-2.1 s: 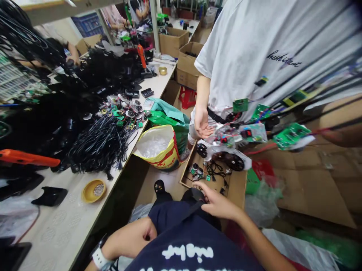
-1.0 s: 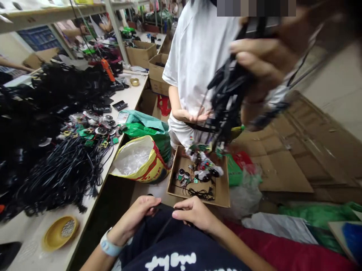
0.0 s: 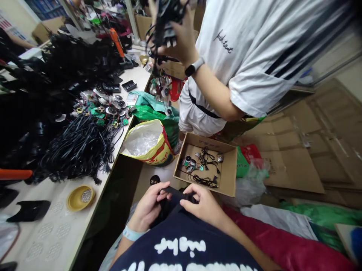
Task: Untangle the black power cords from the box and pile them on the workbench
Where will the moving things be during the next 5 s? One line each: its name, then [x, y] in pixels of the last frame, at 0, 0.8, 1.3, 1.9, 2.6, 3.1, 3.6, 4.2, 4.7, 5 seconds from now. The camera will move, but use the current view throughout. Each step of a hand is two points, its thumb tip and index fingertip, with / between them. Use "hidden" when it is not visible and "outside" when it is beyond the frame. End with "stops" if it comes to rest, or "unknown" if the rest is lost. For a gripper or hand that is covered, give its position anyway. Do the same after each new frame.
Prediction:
left hand: [172, 182]/[161, 195] [172, 178]/[162, 192] [189, 202]/[191, 193] [197, 209]/[197, 201] [184, 206]/[189, 214] [192, 204]/[187, 211] [193, 207]/[189, 212] [193, 210]/[184, 207] [192, 209]/[187, 216] [188, 207]/[187, 214]
right hand: [181, 202]/[184, 198] [186, 215]/[187, 203] [194, 211]/[193, 202] [199, 208]/[195, 201] [201, 207]/[197, 200] [201, 206]/[199, 198] [195, 213]/[196, 203] [196, 211]/[199, 202] [193, 214]/[196, 201] [201, 205]/[197, 201]

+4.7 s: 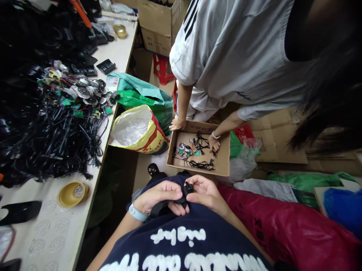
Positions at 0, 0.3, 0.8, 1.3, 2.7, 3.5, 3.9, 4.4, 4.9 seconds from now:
left hand: [185, 195]/[181, 202] [181, 194]/[180, 200] [173, 193]/[168, 198] [173, 190]/[169, 195] [181, 196]/[174, 202] [181, 190]/[181, 194] [197, 206]/[190, 192] [190, 204]/[191, 194] [191, 205]/[193, 195]
right hand: [186, 200]/[190, 186] [194, 191]/[190, 187] [185, 202]/[183, 185] [174, 203]/[176, 190] [183, 207]/[188, 192] [183, 204]/[184, 183] [193, 200]/[193, 185] [191, 203]/[193, 189] [191, 202]/[195, 190]

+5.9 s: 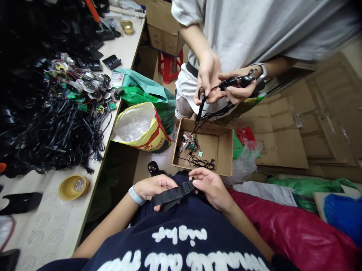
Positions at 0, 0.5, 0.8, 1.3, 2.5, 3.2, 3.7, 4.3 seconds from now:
left hand: [174, 195]/[179, 200] [186, 194]/[184, 200] [187, 193]/[185, 198] [189, 185]/[184, 191] [185, 186]/[183, 190] [181, 181]/[165, 188] [175, 181]/[161, 186] [169, 190]/[157, 200]
right hand: [192, 182]/[189, 175] [196, 183]/[194, 178] [197, 185]/[196, 176] [196, 183]/[195, 176] [194, 198]/[190, 185] [171, 197]/[170, 185] [175, 198]/[176, 191] [171, 207]/[171, 200]

